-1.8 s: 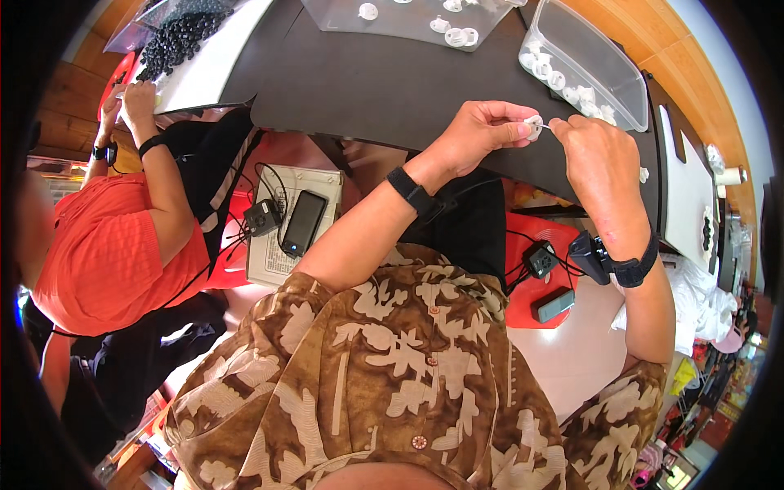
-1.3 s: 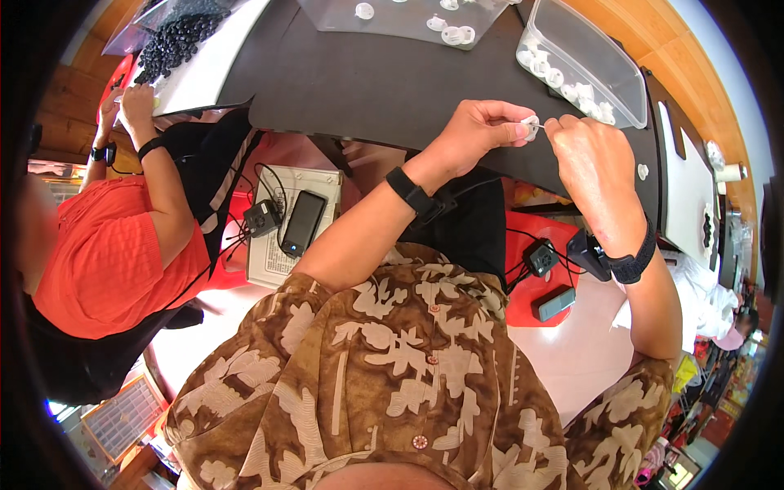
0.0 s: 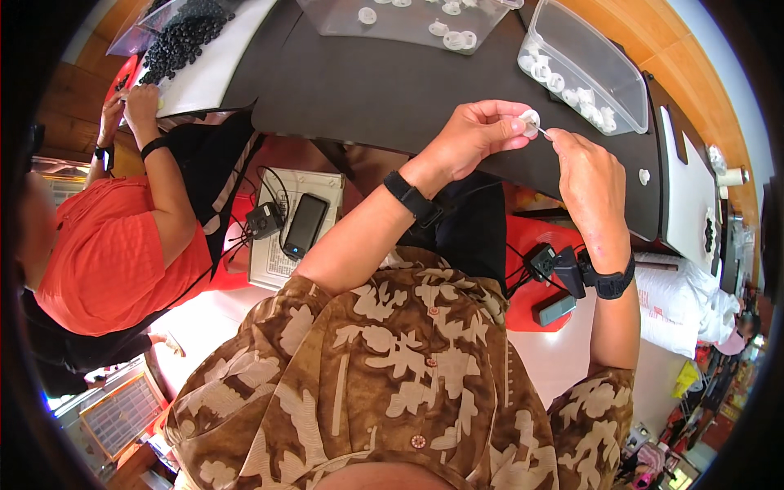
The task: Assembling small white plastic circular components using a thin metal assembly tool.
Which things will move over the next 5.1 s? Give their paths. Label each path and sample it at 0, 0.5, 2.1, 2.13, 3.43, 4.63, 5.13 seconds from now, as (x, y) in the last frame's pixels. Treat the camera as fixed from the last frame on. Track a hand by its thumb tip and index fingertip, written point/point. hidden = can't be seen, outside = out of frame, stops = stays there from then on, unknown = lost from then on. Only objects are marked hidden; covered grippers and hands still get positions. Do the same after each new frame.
white plastic circular component: (529, 122) (528, 123) (522, 159) (522, 159) (526, 124) (525, 116) (527, 123)
thin metal assembly tool: (544, 132) (539, 131) (540, 135) (542, 134) (534, 147) (563, 127) (546, 132)
left hand: (518, 121)/(529, 110) (520, 120)/(529, 111) (518, 160)/(524, 152) (521, 158)/(528, 149) (516, 124)/(524, 115) (510, 115)/(521, 105) (517, 123)/(523, 110)
right hand: (566, 147)/(556, 135) (564, 148)/(553, 134) (530, 155)/(527, 161) (535, 153)/(531, 159) (538, 148)/(533, 126) (573, 142)/(566, 139) (567, 149)/(556, 133)

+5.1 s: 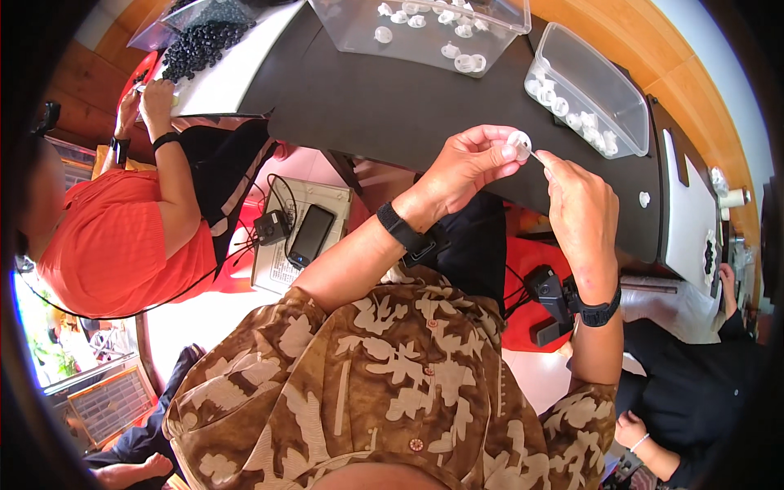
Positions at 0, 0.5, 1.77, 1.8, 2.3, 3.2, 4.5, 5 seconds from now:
white plastic circular component: (518, 146) (515, 147) (476, 135) (477, 135) (463, 139) (466, 132) (508, 142) (510, 145)
thin metal assembly tool: (537, 156) (538, 158) (666, 218) (669, 223) (687, 256) (700, 231) (529, 153) (528, 153)
left hand: (508, 146)/(515, 133) (506, 148)/(510, 132) (464, 137)/(474, 123) (463, 138)/(473, 124) (450, 139)/(460, 123) (453, 135)/(464, 116) (497, 146)/(507, 132) (503, 153)/(509, 135)
right hand: (555, 172)/(546, 156) (554, 175)/(552, 160) (659, 220)/(663, 218) (664, 224)/(668, 222) (682, 258)/(685, 261) (691, 224)/(697, 216) (554, 177)/(540, 156) (556, 173)/(540, 152)

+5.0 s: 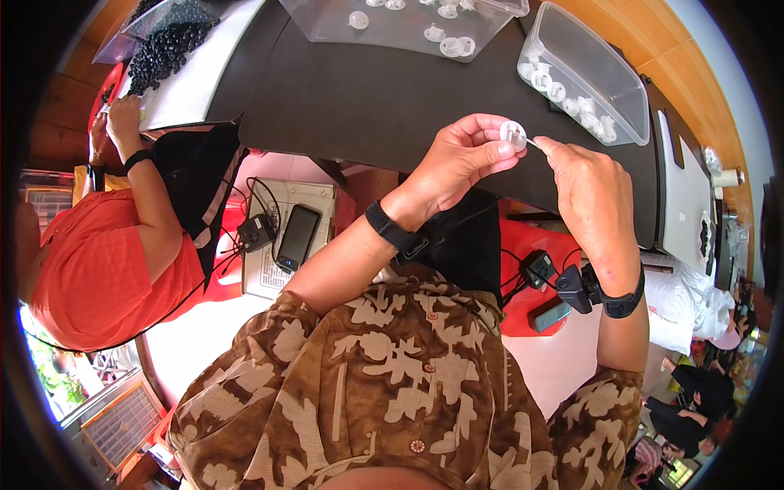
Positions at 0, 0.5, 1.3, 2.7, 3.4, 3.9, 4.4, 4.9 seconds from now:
right hand: (563, 162)/(545, 142) (561, 163)/(545, 140) (556, 166)/(551, 155) (554, 165)/(541, 148) (553, 173)/(543, 146) (550, 174)/(542, 143) (550, 172)/(539, 143) (544, 171)/(543, 149)

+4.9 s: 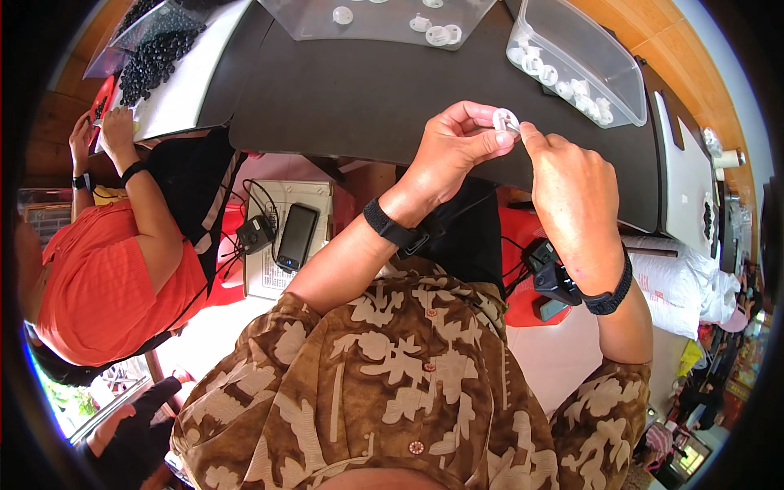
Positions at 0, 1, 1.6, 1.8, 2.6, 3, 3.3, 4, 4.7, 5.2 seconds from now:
thin metal assembly tool: (514, 129) (525, 137) (522, 135) (524, 135) (525, 137) (523, 140) (525, 136) (525, 137) (528, 142) (526, 136)
right hand: (542, 159)/(540, 136) (554, 153)/(544, 142) (550, 151)/(543, 144) (552, 151)/(544, 143) (552, 150)/(544, 145) (553, 154)/(544, 148) (554, 152)/(545, 146) (554, 151)/(545, 145) (560, 158)/(553, 155) (555, 153)/(545, 143)

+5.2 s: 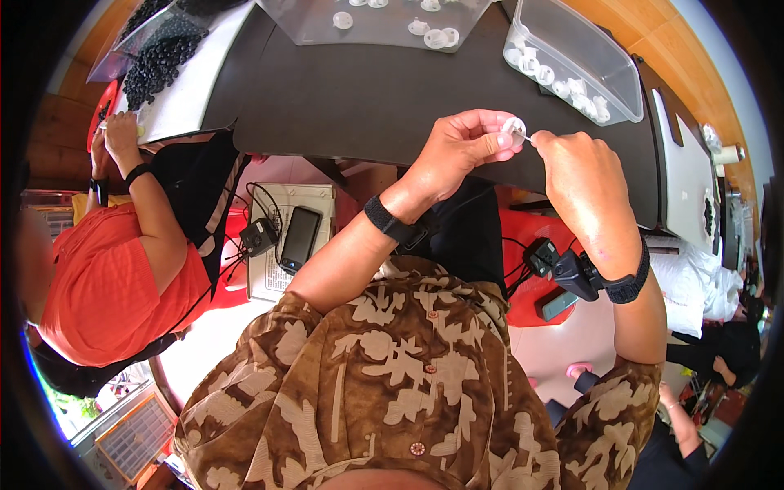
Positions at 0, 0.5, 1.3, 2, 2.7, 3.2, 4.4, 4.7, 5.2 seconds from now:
white plastic circular component: (513, 131) (513, 132) (516, 135) (517, 135) (498, 125) outside hidden hidden hidden
thin metal assembly tool: (526, 137) (525, 138) (528, 141) (536, 139) (530, 128) hidden (586, 61) (624, 39) (535, 124)
white plastic circular component: hidden hidden hidden hidden hidden hidden (587, 78) (608, 53) (510, 118)
left hand: (505, 135)/(514, 120) (506, 137)/(513, 121) (509, 141)/(513, 122) (505, 141)/(513, 121) (496, 129)/(502, 106) (442, 54)/(423, 14) (460, 141)/(464, 109) (459, 133)/(462, 100) (505, 133)/(503, 99)
right hand: (554, 154)/(545, 144) (558, 156)/(546, 144) (560, 157)/(555, 158) (562, 150)/(554, 141) (514, 143)/(507, 104) outside (590, 86)/(591, 80) (606, 60)/(606, 54) (524, 120)/(521, 105)

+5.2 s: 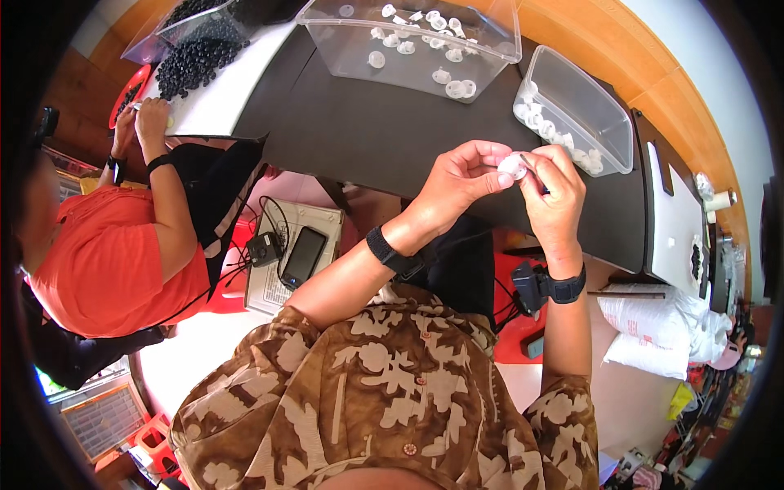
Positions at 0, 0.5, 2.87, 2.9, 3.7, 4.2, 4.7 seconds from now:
thin metal assembly tool: (533, 173) (544, 162) (537, 156) (538, 155) (537, 150) (531, 158) (520, 184)
white plastic circular component: (512, 167) (502, 165) (504, 180) (504, 180) (502, 168) stops
left hand: (507, 179)/(508, 150) (501, 178)/(503, 151) (492, 186)/(497, 161) (493, 185)/(497, 160) (496, 179)/(499, 160) (486, 169)/(493, 162) (490, 175)/(496, 157)
right hand: (524, 169)/(522, 156) (515, 176)/(512, 161) (512, 178)/(509, 169) (512, 177)/(510, 169) (513, 172)/(511, 164) (514, 162)/(511, 153) (515, 175)/(507, 155)

